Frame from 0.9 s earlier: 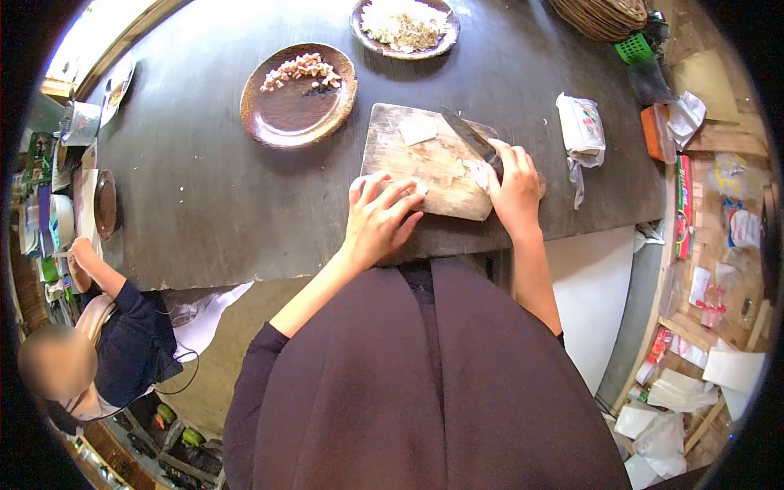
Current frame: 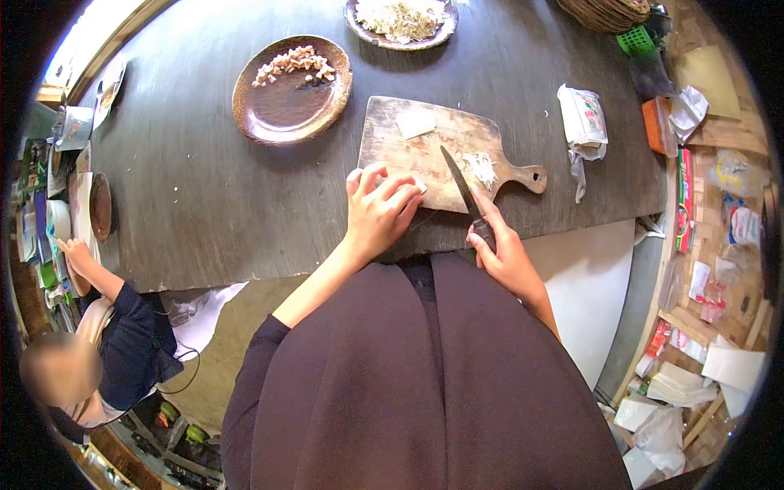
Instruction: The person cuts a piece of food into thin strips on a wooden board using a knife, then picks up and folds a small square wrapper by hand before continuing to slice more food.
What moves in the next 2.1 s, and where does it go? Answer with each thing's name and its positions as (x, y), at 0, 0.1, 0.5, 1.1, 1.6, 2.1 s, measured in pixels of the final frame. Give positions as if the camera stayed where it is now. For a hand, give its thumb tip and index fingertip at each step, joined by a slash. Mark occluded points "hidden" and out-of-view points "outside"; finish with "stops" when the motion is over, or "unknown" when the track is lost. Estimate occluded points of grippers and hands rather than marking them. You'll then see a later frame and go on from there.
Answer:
kitchen knife with dark handle: (469, 200) (467, 202) (437, 200) (434, 202) (428, 193) (427, 199)
right hand: (471, 238)/(472, 194) (470, 233)/(473, 188) (453, 243)/(445, 204) (457, 248)/(441, 207) (459, 234)/(432, 200) (458, 237)/(432, 204)

